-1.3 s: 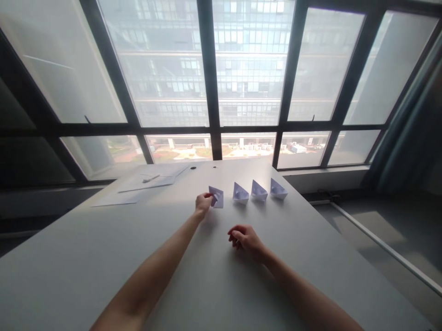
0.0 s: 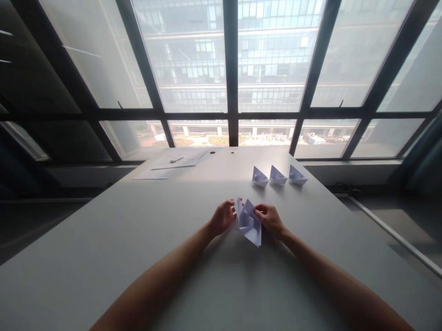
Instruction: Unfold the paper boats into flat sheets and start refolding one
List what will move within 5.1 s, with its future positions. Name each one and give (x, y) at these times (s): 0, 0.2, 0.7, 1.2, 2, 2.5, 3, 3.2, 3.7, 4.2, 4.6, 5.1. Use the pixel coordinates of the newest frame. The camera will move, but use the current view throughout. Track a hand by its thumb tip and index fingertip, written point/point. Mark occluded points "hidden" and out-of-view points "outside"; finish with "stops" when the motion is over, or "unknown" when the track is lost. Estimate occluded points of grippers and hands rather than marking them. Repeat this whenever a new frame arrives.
white paper boat: (249, 222) (246, 216) (249, 218) (249, 218) (250, 220) (249, 220) (251, 211) (246, 206) (243, 200) (234, 224) (224, 234) (212, 233)
left hand: (236, 204)/(240, 203) (229, 198)/(233, 199) (245, 213)/(246, 202) (242, 208)/(244, 207) (242, 209)/(244, 207) (240, 208)/(244, 205) (232, 203)/(233, 199) (233, 201)/(234, 198) (227, 196)/(227, 190) (202, 220)/(192, 200) (224, 243)/(234, 222) (221, 217)/(224, 207)
right hand: (253, 210)/(252, 212) (258, 205)/(257, 207) (263, 202)/(261, 204) (260, 204)/(260, 205) (265, 198)/(263, 201) (269, 198)/(268, 203) (280, 194)/(280, 197) (273, 195)/(275, 195) (266, 204)/(272, 191) (265, 211)/(264, 202) (252, 206)/(248, 196) (229, 246)/(223, 232)

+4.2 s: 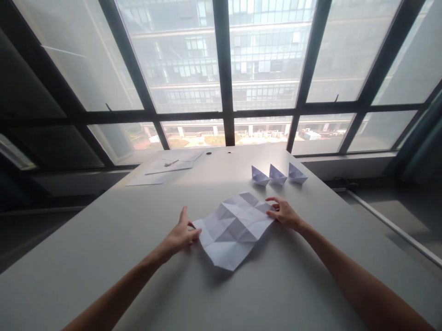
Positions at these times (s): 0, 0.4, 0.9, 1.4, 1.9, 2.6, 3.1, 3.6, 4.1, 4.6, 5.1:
white paper boat: (235, 229) (225, 241) (212, 239) (209, 243) (206, 245) (208, 241) stops
white paper boat: (260, 177) (260, 177) (260, 177) (260, 177) (260, 177) (259, 177) (248, 198) (251, 220) (256, 200) (252, 204) (259, 219)
left hand: (201, 225)/(189, 204) (225, 249)/(235, 226) (220, 221)/(224, 210) (220, 221)/(223, 208) (223, 215)/(224, 205) (232, 203)/(231, 189) (245, 198)/(242, 193) (248, 212)/(252, 204) (249, 201)/(246, 192) (251, 202)/(251, 194) (255, 209)/(254, 212)
right hand: (266, 212)/(265, 202) (252, 208)/(248, 197) (230, 252)/(223, 237) (235, 260)/(229, 250) (237, 276)/(224, 247) (267, 186)/(263, 179) (250, 210)/(248, 213) (258, 208)/(252, 201) (264, 203)/(265, 204) (261, 201)/(262, 200) (257, 202)/(256, 204)

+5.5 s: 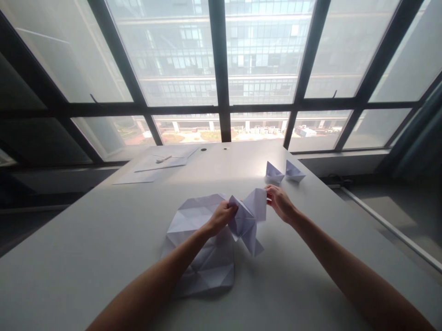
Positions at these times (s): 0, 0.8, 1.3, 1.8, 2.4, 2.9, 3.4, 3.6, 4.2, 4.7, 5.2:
white paper boat: (247, 220) (245, 205) (254, 195) (253, 196) (241, 227) (225, 246) (201, 242) (194, 244) (196, 249) (197, 251) (196, 253)
left hand: (243, 204)/(242, 212) (228, 190)/(234, 194) (240, 204)/(222, 184) unknown
right hand: (266, 192)/(267, 194) (260, 195)/(257, 199) (275, 187)/(272, 191) (275, 185)/(272, 187) (257, 197)/(256, 201) (228, 206)/(232, 210) (204, 195)/(202, 198) (194, 198)/(192, 198) (205, 254)/(207, 224) (206, 257)/(204, 229) (209, 287)/(203, 254)

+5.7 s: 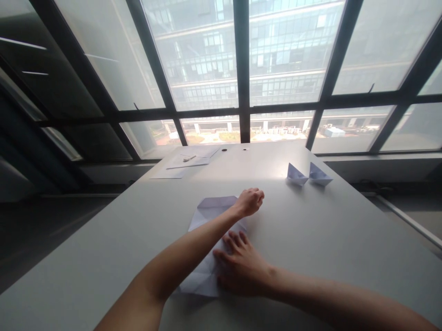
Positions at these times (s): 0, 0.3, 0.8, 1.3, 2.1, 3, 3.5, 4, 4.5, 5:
white paper boat: (211, 248) (208, 249) (208, 249) (208, 249) (207, 247) (211, 238) stops
white paper boat: (297, 176) (297, 176) (297, 176) (297, 176) (297, 176) (297, 176) (294, 175) (266, 200) (283, 220) (289, 213)
left hand: (259, 198)/(262, 200) (257, 204)/(261, 204) (244, 192)/(248, 192) (234, 192)/(232, 191) (212, 208)/(213, 204) (274, 207)/(278, 208) (263, 193)/(266, 193) (262, 192)/(259, 189) (275, 209)/(273, 202) (270, 194)/(269, 198)
right hand: (220, 283)/(214, 251) (218, 283)/(217, 257) (217, 281)/(213, 253) (217, 281)/(213, 251) (210, 306)/(206, 268) (218, 286)/(219, 271) (301, 182)/(300, 175) (274, 215)/(272, 218) (281, 201)/(280, 205) (307, 191)/(309, 199)

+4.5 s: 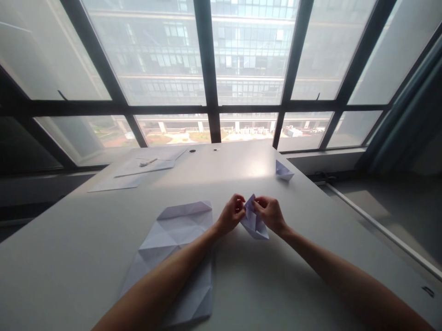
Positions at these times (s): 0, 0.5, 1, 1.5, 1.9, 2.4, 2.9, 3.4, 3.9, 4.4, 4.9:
white paper boat: (254, 221) (259, 213) (253, 221) (247, 209) (255, 196) (257, 197) (256, 193) (221, 248) (178, 271) (172, 271) (170, 271)
left hand: (247, 211)/(244, 204) (240, 196)/(240, 200) (247, 203)/(245, 205) (230, 191)/(230, 194) (237, 196)/(228, 188) (235, 200)/(232, 186) unknown
right hand: (251, 202)/(250, 206) (274, 189)/(277, 196) (263, 197)/(265, 201) (262, 196)/(262, 194) (265, 194)/(273, 184) (275, 190)/(283, 182) (280, 184)/(286, 173) (243, 202)/(235, 184) (188, 207)/(185, 192) (213, 218)/(209, 215) (204, 219)/(208, 217)

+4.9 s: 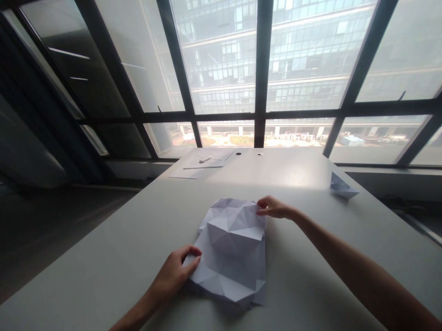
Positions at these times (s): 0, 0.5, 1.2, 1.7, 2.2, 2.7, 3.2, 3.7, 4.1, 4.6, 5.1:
white paper boat: (231, 249) (220, 255) (218, 262) (235, 257) (243, 255) (244, 270) (264, 232) stops
white paper boat: (343, 188) (343, 188) (343, 188) (343, 188) (343, 188) (343, 188) (343, 188) (343, 188) (342, 184) (290, 204) (288, 235)
left hand: (200, 257)/(201, 258) (194, 265)/(198, 250) (207, 235)/(210, 224) (210, 241)/(211, 223) (210, 242)/(212, 228) (277, 206)/(276, 206) (283, 201)/(285, 203) (287, 204)/(288, 208) (286, 202)/(288, 205) (283, 196)/(276, 192) (301, 216)/(292, 207)
right hand: (257, 214)/(259, 214) (248, 209)/(246, 201) (232, 263)/(231, 233) (253, 253)/(253, 228) (254, 257)/(247, 234) (248, 270)/(240, 250) (249, 290)/(246, 268) (234, 310)/(239, 279) (344, 192)/(342, 182) (301, 218)/(297, 219) (301, 216)/(294, 210)

